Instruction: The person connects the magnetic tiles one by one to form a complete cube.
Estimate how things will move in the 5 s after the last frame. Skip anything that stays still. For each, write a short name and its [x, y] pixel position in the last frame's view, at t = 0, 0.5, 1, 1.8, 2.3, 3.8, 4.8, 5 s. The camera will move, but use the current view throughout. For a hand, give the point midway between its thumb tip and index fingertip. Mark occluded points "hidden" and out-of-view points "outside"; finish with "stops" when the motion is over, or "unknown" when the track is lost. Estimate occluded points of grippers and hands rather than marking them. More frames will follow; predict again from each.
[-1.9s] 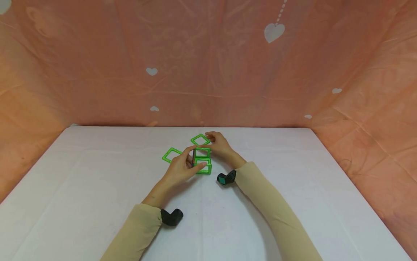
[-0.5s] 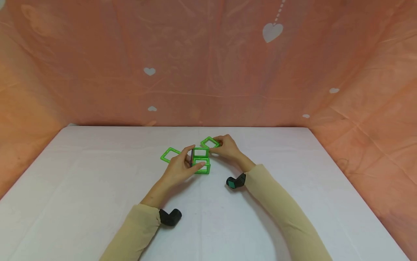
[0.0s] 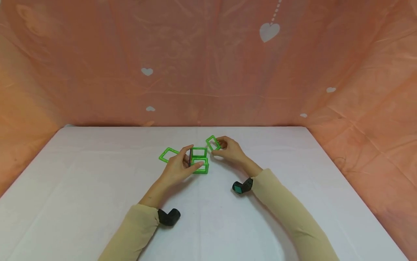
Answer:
green square magnetic tile: [214, 144] [217, 146] [216, 152] [212, 161] [209, 161] stops
left hand: [195, 155] [195, 155] [195, 154] [195, 154] [195, 154] [191, 152] [166, 155] [165, 156]
right hand: [212, 146] [214, 149] [213, 154] [209, 162] [206, 163] [202, 158] stops

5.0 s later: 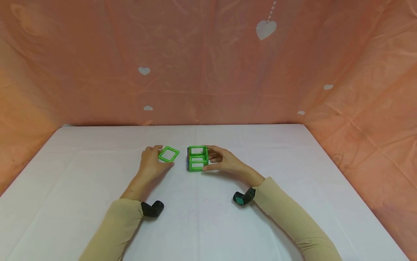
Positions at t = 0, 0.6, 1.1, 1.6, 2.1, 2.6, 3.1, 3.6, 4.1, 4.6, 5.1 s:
green square magnetic tile: [169, 154] [171, 155] [171, 152] [179, 145] [191, 150] [194, 151] stops
left hand: [164, 155] [166, 157] [166, 153] [174, 147] [186, 152] [188, 152] [190, 153] [190, 154] [189, 152] stops
right hand: [201, 158] [202, 158] [202, 158] [201, 159] [201, 158] [202, 158] [202, 158] [202, 159] [201, 155] [203, 148] [200, 149]

